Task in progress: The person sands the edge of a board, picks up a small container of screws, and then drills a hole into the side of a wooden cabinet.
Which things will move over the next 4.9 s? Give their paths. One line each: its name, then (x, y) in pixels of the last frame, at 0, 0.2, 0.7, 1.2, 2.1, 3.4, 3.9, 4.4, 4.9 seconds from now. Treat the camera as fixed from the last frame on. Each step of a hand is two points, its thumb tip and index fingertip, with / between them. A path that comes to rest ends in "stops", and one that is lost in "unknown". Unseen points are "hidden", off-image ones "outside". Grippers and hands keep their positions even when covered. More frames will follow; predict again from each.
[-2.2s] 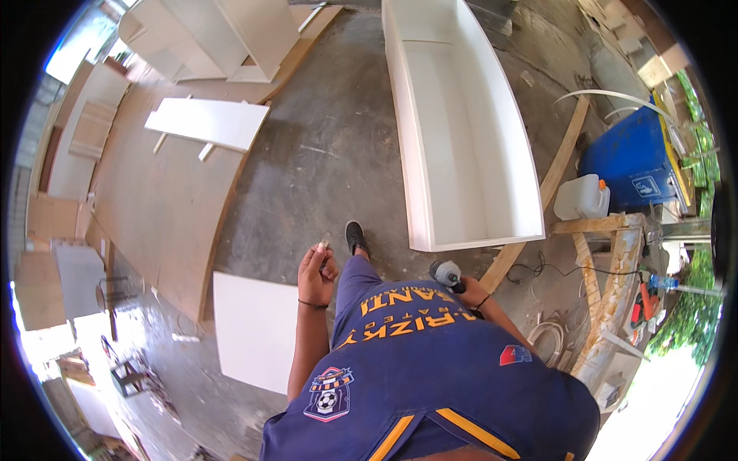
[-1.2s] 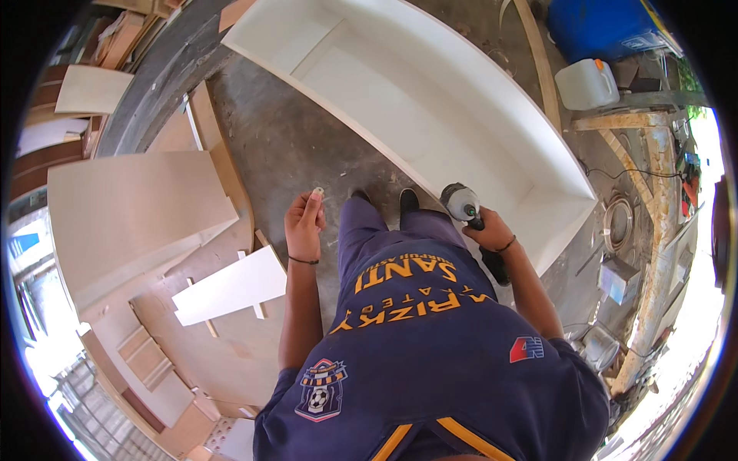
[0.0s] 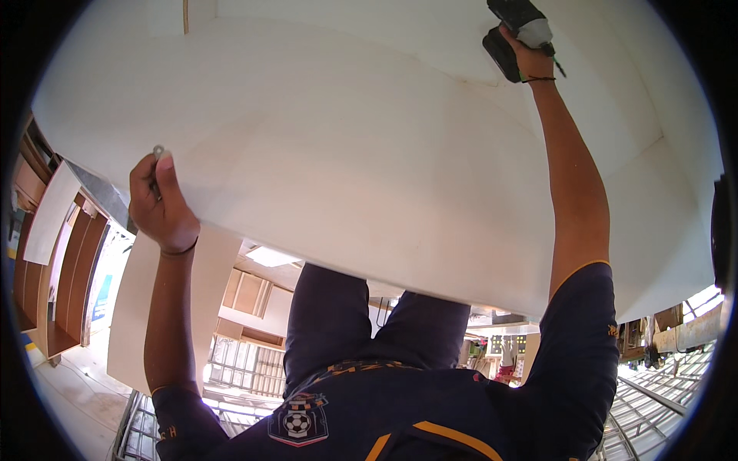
black and grey cordless drill: (514, 28) (528, 21) (555, 50) (598, 171) stops
small metal bracket: (158, 151) (166, 152) (167, 153) (248, 146) (501, 173) (453, 205) (436, 229) stops
left hand: (165, 155)/(165, 151) (168, 156)/(168, 154) (168, 160)/(171, 159) (257, 128)/(251, 125) (469, 169)/(466, 157) (440, 201)/(434, 186) (416, 226)/(426, 223) (409, 228)/(423, 226) (409, 230)/(423, 228)
right hand: (511, 31)/(512, 22) (542, 34)/(522, 18) (531, 51)/(526, 42) (508, 140)/(512, 129) (518, 179)/(504, 170) (466, 208)/(462, 199) (447, 223)/(451, 216) (454, 229)/(445, 223) (454, 231)/(444, 223)

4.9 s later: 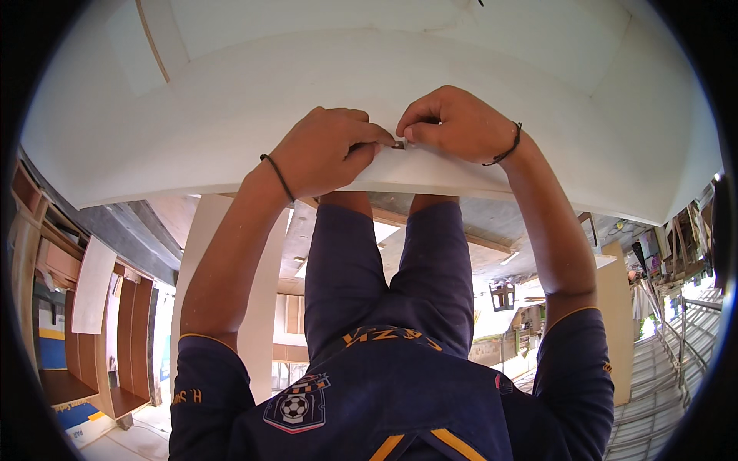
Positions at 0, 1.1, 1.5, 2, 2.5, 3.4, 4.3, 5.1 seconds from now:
small metal bracket: (399, 144) (401, 147) (400, 148) (398, 147) (400, 148) (395, 32) (383, 42) (384, 40)
left hand: (368, 145)/(386, 143) (363, 201)/(382, 154) (363, 199)/(385, 154) (355, 192)/(389, 155) (363, 196)/(386, 157) (371, 42)/(374, 41) stops
right hand: (414, 133)/(407, 134) (418, 140)/(405, 135) (415, 142)/(406, 139) (416, 142)/(407, 139) (417, 143)/(409, 139) (398, 29)/(399, 29) (392, 37)/(390, 36) (391, 35)/(387, 36)

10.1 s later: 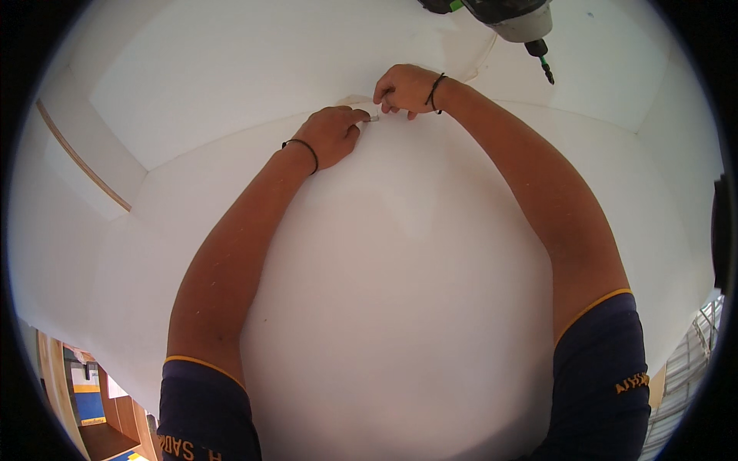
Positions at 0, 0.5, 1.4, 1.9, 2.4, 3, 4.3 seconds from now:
black and grey cordless drill: (504, 13) (504, 13) outside (514, 36) (531, 57) (504, 76) (505, 76)
small metal bracket: (374, 119) (374, 117) (377, 117) (379, 116) (395, 119) (382, 120) (382, 120)
left hand: (350, 127)/(365, 120) (353, 127)/(364, 121) (356, 126)/(367, 122) (360, 124)/(369, 120) (373, 128)/(383, 124) (363, 129)/(372, 125) (354, 130)/(372, 124)
right hand: (389, 100)/(380, 105) (450, 77)/(446, 79) outside (514, 45)/(497, 3) (525, 77)/(512, 38) (505, 98)/(492, 54) (508, 94)/(500, 44)

